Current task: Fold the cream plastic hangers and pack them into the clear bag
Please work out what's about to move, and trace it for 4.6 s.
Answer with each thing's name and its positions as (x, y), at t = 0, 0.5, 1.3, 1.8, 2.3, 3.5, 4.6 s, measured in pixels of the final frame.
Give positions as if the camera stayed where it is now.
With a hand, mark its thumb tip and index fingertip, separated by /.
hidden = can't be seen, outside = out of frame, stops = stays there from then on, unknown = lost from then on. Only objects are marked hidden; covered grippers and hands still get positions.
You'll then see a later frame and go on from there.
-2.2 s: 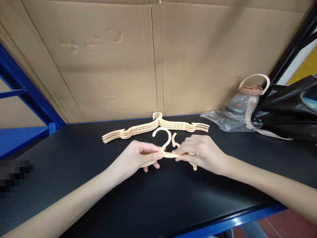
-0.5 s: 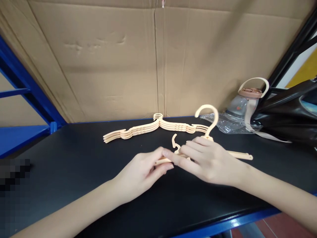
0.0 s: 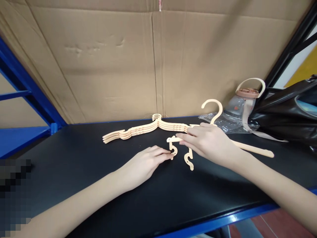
cream folding plastic hanger: (212, 128) (210, 125) (201, 124) (196, 127) (194, 130) (198, 130) (195, 131)
small cream hanger end piece: (173, 149) (164, 156) (161, 151) (160, 156) (160, 165) (160, 163) (162, 167)
left hand: (164, 161)/(175, 159) (163, 156)/(165, 160) (163, 152)/(164, 154) (165, 155)/(162, 158) (164, 167)/(169, 170) (164, 160)/(156, 178) (164, 169)/(159, 182)
right hand: (183, 140)/(184, 140) (185, 140)/(182, 140) (184, 142)/(172, 145) (180, 149)/(172, 155) (178, 156)/(173, 163) (179, 153)/(172, 159) (178, 159)/(171, 165)

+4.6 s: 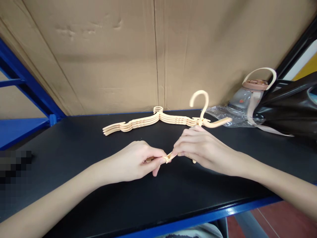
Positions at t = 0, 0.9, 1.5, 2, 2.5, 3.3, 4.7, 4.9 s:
cream folding plastic hanger: (200, 123) (196, 117) (166, 96) (161, 94) (166, 99) (154, 110) (126, 144) (127, 144)
small cream hanger end piece: (164, 159) hidden hidden hidden hidden (92, 145) (61, 155) (61, 155)
small cream hanger end piece: (194, 161) (194, 161) (191, 157) (211, 103) (213, 110) (193, 123) (176, 138) (175, 139)
left hand: (166, 161)/(161, 174) (161, 140)/(159, 145) (142, 123)/(144, 125) (136, 119)/(138, 121) (135, 118)/(138, 120) (152, 137)/(166, 122) (158, 142)/(163, 140) (160, 144)/(164, 143)
right hand: (180, 152)/(173, 158) (182, 140)/(173, 134) (192, 155)/(193, 160) (203, 101)/(203, 104) (203, 100)/(203, 104) (184, 128)/(191, 135) (178, 140)/(180, 145) (178, 142)/(180, 147)

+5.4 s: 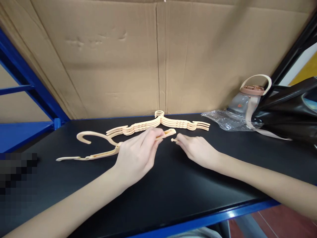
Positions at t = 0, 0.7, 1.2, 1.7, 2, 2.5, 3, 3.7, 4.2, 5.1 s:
cream folding plastic hanger: (118, 147) (130, 149) (130, 150) (129, 148) (129, 146) (147, 105) (161, 102) (161, 114) stops
small cream hanger end piece: (72, 158) (68, 155) (69, 155) (80, 148) (74, 151) (94, 129) hidden hidden hidden hidden
small cream hanger end piece: (175, 140) (177, 140) (175, 144) (176, 150) (177, 144) (194, 120) hidden hidden hidden hidden
left hand: (158, 139)/(161, 136) (163, 147)/(168, 145) (164, 149)/(168, 148) (166, 152)/(170, 153) (166, 148)/(169, 147) (146, 125)/(147, 108) (131, 116)/(129, 116) (135, 123)/(131, 127) (135, 124)/(131, 127) (134, 129)/(130, 123)
right hand: (179, 143)/(181, 146) (179, 143)/(181, 146) (180, 148)/(181, 150) (179, 152)/(181, 154) (177, 145)/(179, 147) (189, 122)/(188, 122) (192, 120)/(193, 116) (191, 122)/(193, 121) (191, 122)/(193, 120) (192, 125)/(191, 119)

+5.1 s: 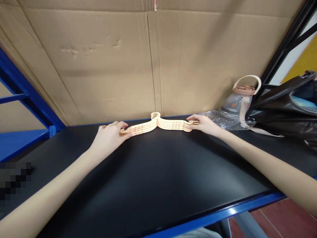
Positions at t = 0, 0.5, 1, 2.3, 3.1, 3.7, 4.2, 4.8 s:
left hand: (130, 134)/(127, 128) (130, 133)/(126, 128) (130, 133)/(126, 131) (129, 137)/(126, 131) (131, 136)/(127, 133) (139, 134)/(128, 119) (179, 172)/(179, 167) (157, 151)/(153, 139)
right hand: (187, 127)/(186, 121) (187, 127)/(186, 124) (187, 126)/(186, 124) (187, 131)/(185, 124) (187, 130)/(186, 124) (183, 130)/(181, 122) (167, 194)/(163, 190) (174, 151)/(168, 137)

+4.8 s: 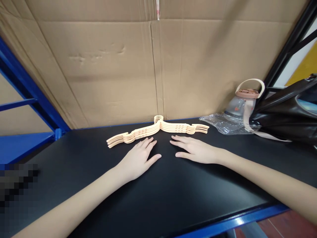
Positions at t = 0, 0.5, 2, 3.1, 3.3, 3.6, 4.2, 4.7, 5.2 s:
cream folding plastic hanger: (160, 121) (160, 121) (160, 121) (160, 117) (164, 117) (168, 108) (163, 115) (163, 115) (165, 118)
left hand: (160, 155)/(156, 142) (158, 156)/(160, 146) (158, 156)/(160, 146) (134, 130)/(133, 131) (130, 127)/(133, 126) (133, 125)/(132, 127) (128, 121)/(129, 118) (139, 127)/(137, 123) (138, 126)/(138, 119)
right hand: (177, 156)/(170, 141) (177, 157)/(171, 144) (177, 157)/(171, 145) (191, 123)/(190, 125) (198, 114)/(197, 114) (201, 106)/(199, 113) (198, 113)/(196, 109) (196, 117)/(197, 100) (193, 122)/(187, 114)

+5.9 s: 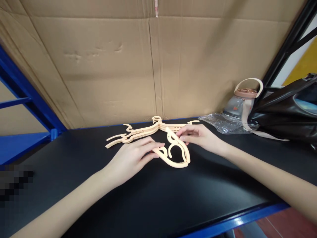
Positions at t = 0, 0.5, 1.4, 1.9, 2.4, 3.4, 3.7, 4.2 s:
cream folding plastic hanger: (176, 154) (172, 155) (157, 161) (139, 163) (119, 164) stops
cream folding plastic hanger: (158, 123) (158, 123) (158, 123) (158, 123) (158, 123) (159, 122) (157, 118) (160, 105)
left hand: (157, 154)/(163, 146) (157, 161)/(157, 157) (156, 166)/(156, 158) (145, 171)/(150, 155) (136, 148)/(136, 134) (131, 136)/(130, 137) (128, 132)/(125, 132) (122, 123)/(121, 121)
right hand: (180, 138)/(177, 136) (178, 161)/(166, 141) (184, 128)/(180, 125) (189, 126)/(185, 125) (189, 126)/(186, 127) (186, 128)/(187, 130) (188, 125)/(191, 127) (195, 119)/(189, 117)

